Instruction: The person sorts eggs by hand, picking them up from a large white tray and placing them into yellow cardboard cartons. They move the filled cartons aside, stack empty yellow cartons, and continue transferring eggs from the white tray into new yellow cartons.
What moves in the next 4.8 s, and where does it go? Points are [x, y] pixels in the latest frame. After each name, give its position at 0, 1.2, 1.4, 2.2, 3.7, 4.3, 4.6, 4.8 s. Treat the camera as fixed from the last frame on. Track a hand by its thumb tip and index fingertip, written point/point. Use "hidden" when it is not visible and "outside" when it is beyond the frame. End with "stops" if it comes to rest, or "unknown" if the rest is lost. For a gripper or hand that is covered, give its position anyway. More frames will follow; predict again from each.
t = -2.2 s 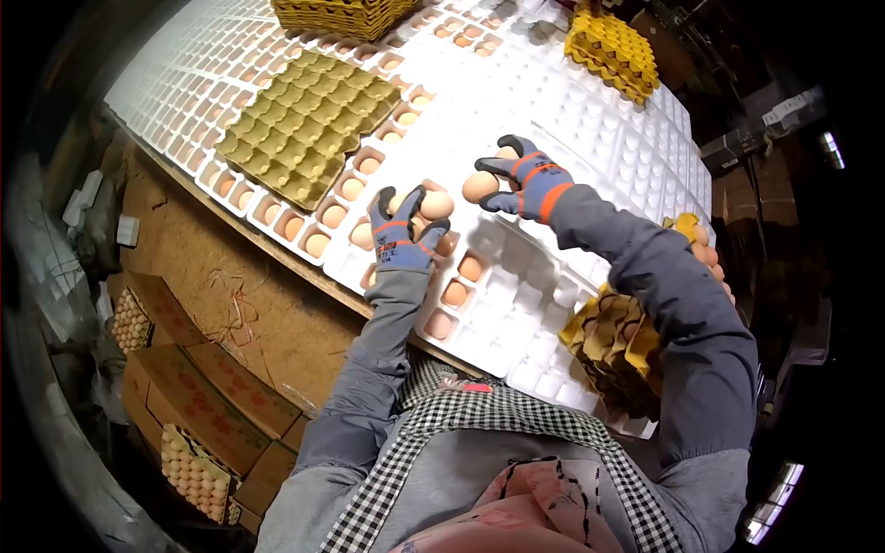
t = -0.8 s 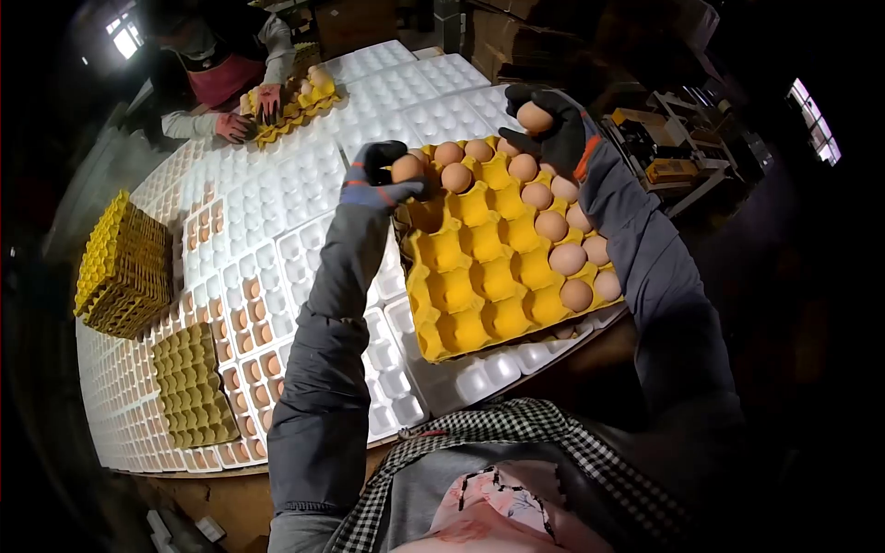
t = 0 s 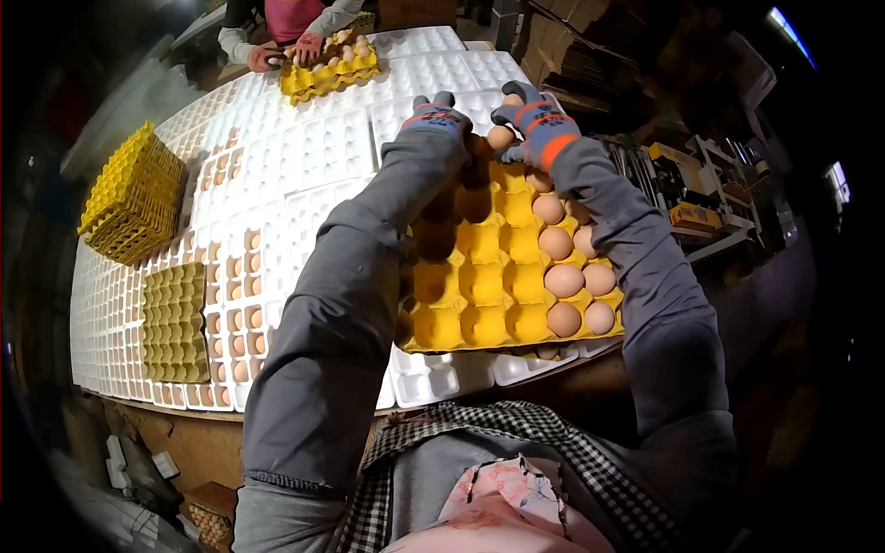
handful of brown eggs: [503, 130] [293, 233] hidden hidden hidden hidden hidden hidden
handful of brown eggs: hidden hidden hidden [538, 129] [296, 269] hidden hidden hidden
handful of brown eggs: hidden hidden hidden [625, 181] [311, 240] hidden hidden hidden
left hand: [465, 151]/[461, 126] [254, 229]/[247, 218] [288, 222]/[272, 207] [526, 121]/[537, 105] [315, 266]/[296, 252] [276, 198]/[268, 185] [403, 188]/[407, 148] [566, 259]/[580, 225]
right hand: [504, 154]/[494, 118] [272, 223]/[278, 208] [241, 223]/[246, 209] [604, 150]/[597, 148] [305, 243]/[305, 226] [319, 137]/[335, 120] [586, 227]/[588, 187] [586, 251]/[592, 217]

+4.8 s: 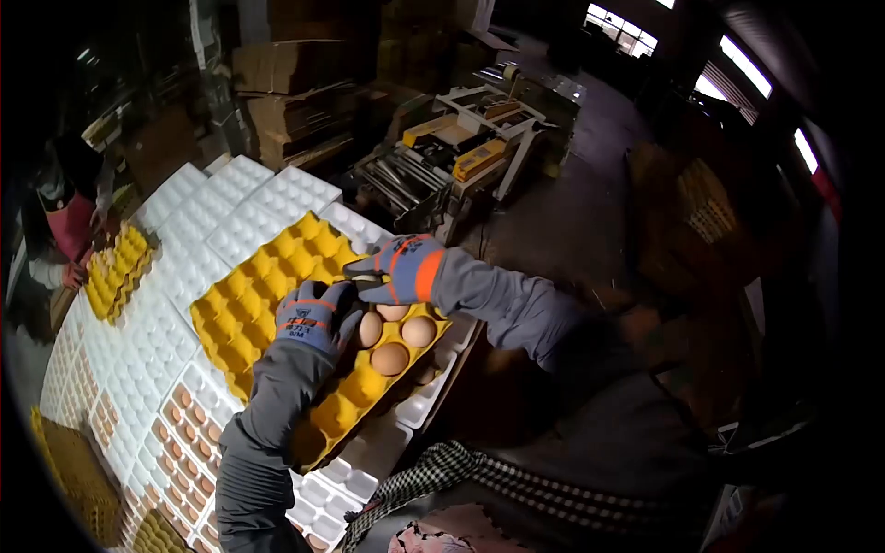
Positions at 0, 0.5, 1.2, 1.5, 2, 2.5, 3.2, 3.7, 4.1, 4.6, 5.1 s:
yellow egg tray: [297, 318] [297, 318] [297, 318] [297, 318] [297, 318] [297, 318] [138, 522] outside stops
handful of brown eggs: [371, 332] [388, 356] [339, 365] [167, 483] hidden hidden hidden hidden hidden hidden hidden
handful of brown eggs: [398, 311] [403, 306] [349, 335] [129, 474] hidden hidden hidden hidden hidden hidden hidden
handful of brown eggs: hidden hidden hidden hidden hidden hidden hidden [265, 485] [288, 460] [285, 426] [247, 520]
handful of brown eggs: hidden hidden hidden hidden hidden hidden hidden hidden [336, 383] [318, 314] [260, 435]
left hand: [351, 317]/[342, 282] [382, 335]/[368, 307] [342, 401]/[300, 365] [178, 483]/[153, 485] [132, 475]/[126, 476] [129, 444]/[120, 439] [295, 533]/[275, 522] [270, 512]/[246, 490] [307, 457]/[274, 435] [298, 437]/[272, 405] [261, 510]/[238, 479]
right hand: [364, 295]/[352, 262] [392, 311]/[373, 284] [382, 353]/[329, 315] [140, 471]/[125, 453] [130, 466]/[126, 456] [128, 424]/[95, 397] unknown

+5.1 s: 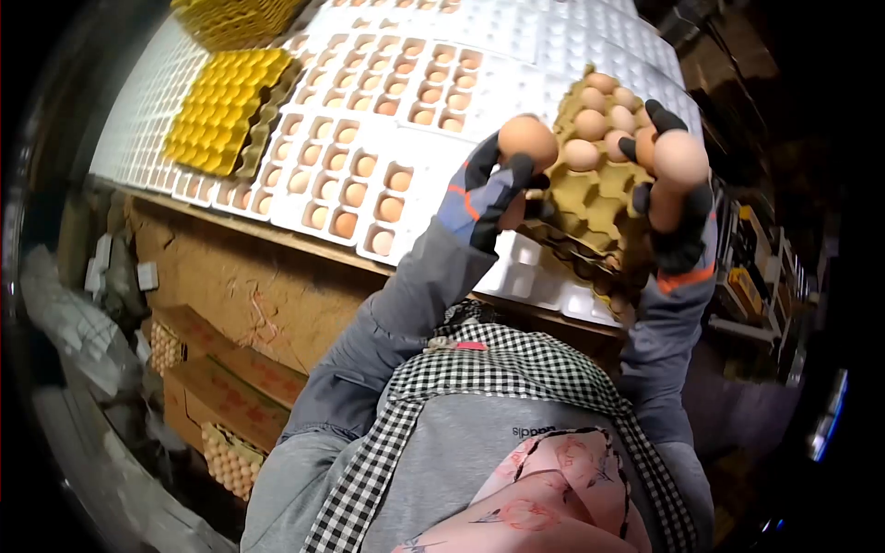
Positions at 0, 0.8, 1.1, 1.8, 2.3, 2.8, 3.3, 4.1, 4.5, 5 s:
handful of brown eggs: [526, 149] [342, 183] hidden hidden hidden hidden hidden hidden hidden hidden
handful of brown eggs: [673, 163] [450, 137] [434, 141] [405, 149] hidden hidden hidden hidden hidden hidden
handful of brown eggs: hidden hidden hidden hidden [592, 146] [568, 91] [634, 142] [440, 93] [474, 26] hidden
handful of brown eggs: hidden hidden hidden hidden hidden [668, 216] [672, 180] [484, 71] hidden hidden
left hand: [534, 167]/[531, 131] [364, 209]/[343, 168] [420, 178]/[424, 157] [390, 200]/[381, 172] [348, 141]/[341, 109] [576, 99]/[572, 63] [621, 150]/[638, 122] [451, 100]/[441, 78] [485, 33]/[468, 15] [541, 14]/outside
right hand: [651, 181]/[637, 128] [430, 134]/[440, 106] [457, 138]/[452, 121] [406, 144]/[402, 140] [653, 228]/[664, 177] [673, 226]/[680, 195] [659, 203]/[668, 148] [476, 75]/[484, 64] [494, 27]/[506, 25] [675, 104]/[675, 86]

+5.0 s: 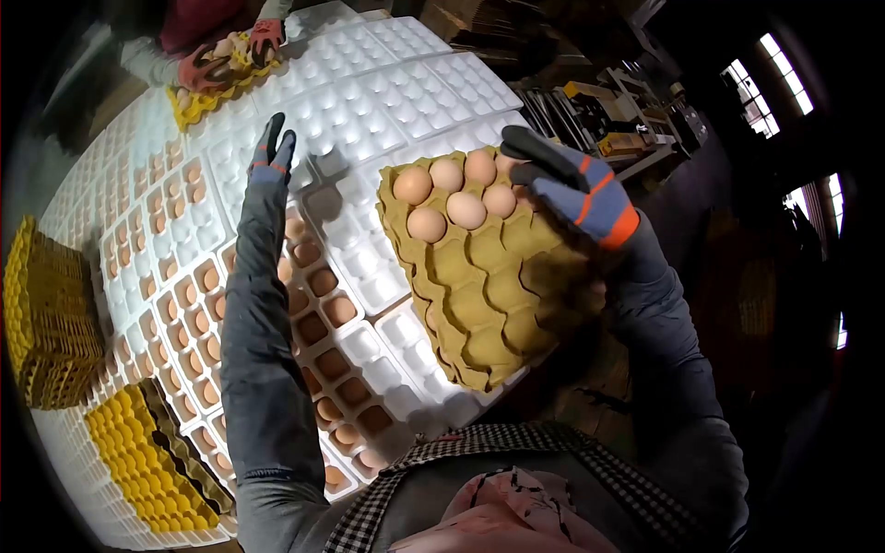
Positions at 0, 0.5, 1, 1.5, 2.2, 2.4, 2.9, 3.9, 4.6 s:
handful of brown eggs: [426, 224] [375, 194] [286, 242] [229, 278] [142, 234] hidden hidden hidden hidden
handful of brown eggs: hidden [517, 186] [483, 159] [218, 214] [217, 164] hidden hidden hidden hidden
handful of brown eggs: hidden hidden hidden hidden hidden hidden [510, 166] hidden [187, 304]
handful of brown eggs: hidden hidden hidden hidden hidden hidden hidden [578, 174] [156, 261]
left hand: [284, 131]/[271, 108] [362, 160]/[362, 133] [455, 190]/[438, 136] [242, 276]/[211, 263] [143, 218]/[141, 216] [153, 223]/[144, 213] [421, 135]/[417, 85] [560, 169]/[551, 146] [183, 315]/[162, 300]
right hand: [539, 179]/[514, 136] [491, 191]/[483, 141] [494, 172]/[459, 123] [222, 238]/[207, 191] [198, 172]/[202, 155] [209, 177]/[219, 165] [551, 153]/[541, 127] [593, 177]/[567, 148] [153, 256]/[153, 239]

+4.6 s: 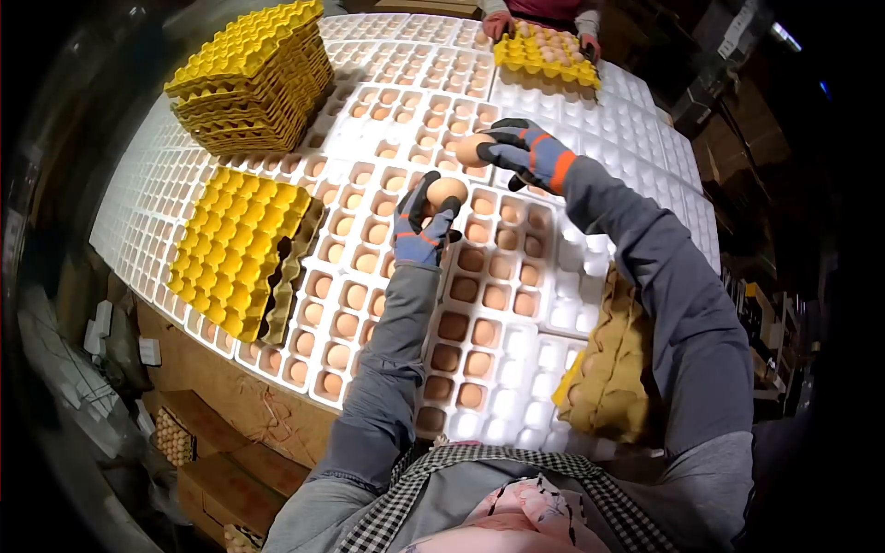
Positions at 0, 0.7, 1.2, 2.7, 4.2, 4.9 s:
olive cardboard egg tray: [618, 362] [618, 362] [618, 362] [618, 362] [618, 362] [671, 323]
handful of brown eggs: hidden hidden hidden [696, 422] [534, 117] hidden
left hand: [454, 200]/[437, 174] [314, 104]/[310, 102] [357, 123]/[350, 107] [702, 434]/[719, 413] [541, 121]/[530, 99] [564, 241]/[559, 209]
right hand: [486, 146]/[479, 134] [321, 113]/[335, 103] [645, 176]/[643, 155] [717, 450]/[733, 415] [602, 82]/[588, 79] [701, 399]/[708, 366]

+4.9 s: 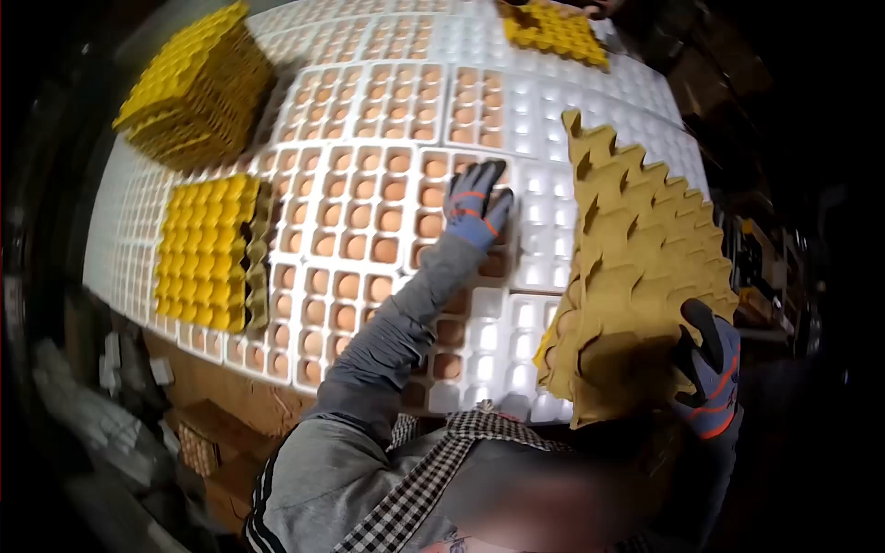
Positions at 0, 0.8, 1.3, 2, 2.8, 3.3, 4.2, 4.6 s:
olive cardboard egg tray: [643, 270] [190, 238] stops
stack of filled egg trays: hidden [633, 316] [633, 316] [615, 301] [615, 300] [633, 320] [687, 335] [687, 335]
brown egg: hidden [590, 411] [575, 391] [558, 369] [500, 348] hidden hidden hidden
handful of brown eggs: hidden hidden [618, 388] [618, 388] [618, 388] [618, 388] [693, 404] [702, 417]
handful of brown eggs: hidden hidden hidden [668, 393] [668, 393] [668, 393] [668, 393] [748, 393]
left hand: [510, 195]/[499, 162] [444, 344]/[433, 313] [592, 404]/[618, 378] [559, 301]/[568, 286] [485, 327]/[476, 309] [590, 304]/[601, 295] [690, 416]/[717, 394] [722, 406]/[725, 384]
right hand: [673, 360]/[677, 324] [409, 485]/[366, 474] [656, 416]/[676, 383] [699, 337]/[692, 316] [696, 324]/[691, 306] [695, 341]/[689, 321] [717, 408]/[734, 381] [735, 387]/[745, 362]

